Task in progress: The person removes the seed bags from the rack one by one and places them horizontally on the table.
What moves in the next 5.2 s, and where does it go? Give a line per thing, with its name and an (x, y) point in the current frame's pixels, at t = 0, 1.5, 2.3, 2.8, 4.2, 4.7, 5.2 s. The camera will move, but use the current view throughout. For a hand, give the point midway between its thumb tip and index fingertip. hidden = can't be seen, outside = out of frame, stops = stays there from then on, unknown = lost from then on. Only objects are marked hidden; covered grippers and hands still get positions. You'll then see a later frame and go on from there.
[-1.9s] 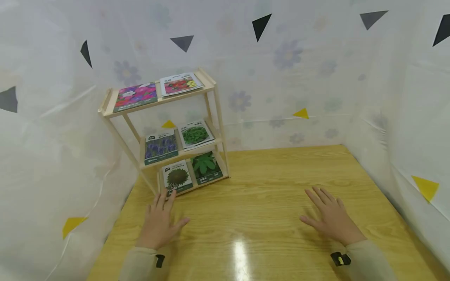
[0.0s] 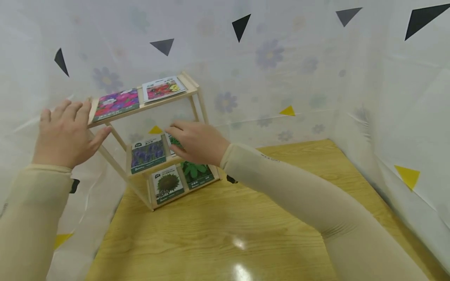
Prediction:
pink and purple petunia seed bag: (117, 105) (116, 107) (119, 120) (123, 129) (176, 186) (183, 206) (183, 220)
left hand: (102, 114) (103, 122) (108, 140) (115, 148) (164, 197) (175, 210) (177, 221)
right hand: (169, 139) (125, 125) (143, 126) (152, 138) (195, 208) (196, 228) (193, 241)

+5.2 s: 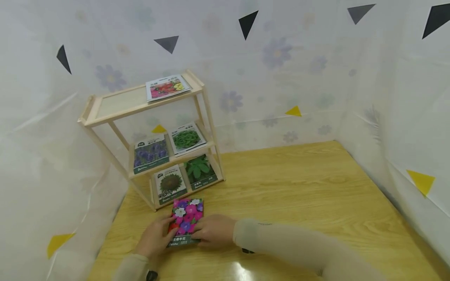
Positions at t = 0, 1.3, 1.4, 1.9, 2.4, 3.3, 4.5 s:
pink and purple petunia seed bag: (186, 222) (169, 232) stops
left hand: (180, 223) (164, 239) (164, 239) (163, 239) (162, 238) (167, 228) (156, 141)
right hand: (196, 244) (176, 253) (175, 253) (175, 252) (175, 251) (182, 234) (207, 121)

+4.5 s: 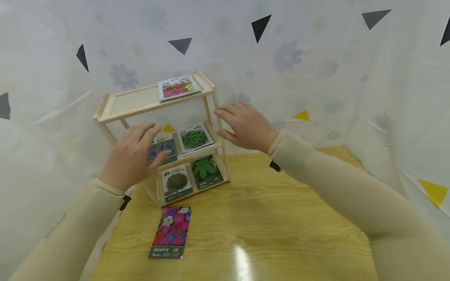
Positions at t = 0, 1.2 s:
left hand: (167, 139) (174, 94)
right hand: (217, 122) (194, 92)

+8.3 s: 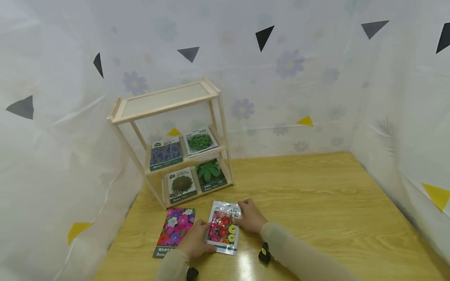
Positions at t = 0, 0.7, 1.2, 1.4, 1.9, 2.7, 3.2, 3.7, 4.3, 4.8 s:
white seed bag with red and yellow flowers: (224, 227) (218, 231) (212, 233) (210, 233) stops
left hand: (217, 237) (212, 242) (207, 245) (204, 245) (202, 245) (202, 245) (201, 245) (202, 242) (178, 203) (165, 177)
right hand: (237, 210) (229, 219) (224, 223) (222, 224) (219, 223) (219, 223) (220, 223) (220, 221) (218, 198) (196, 175)

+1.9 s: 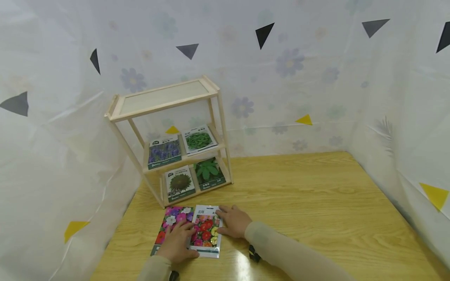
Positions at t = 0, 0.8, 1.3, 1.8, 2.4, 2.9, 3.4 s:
left hand: (200, 243) (200, 244) (199, 243) (200, 241) (176, 201) (163, 175) (161, 165)
right hand: (218, 222) (217, 222) (218, 222) (218, 220) (216, 197) (194, 174) (176, 164)

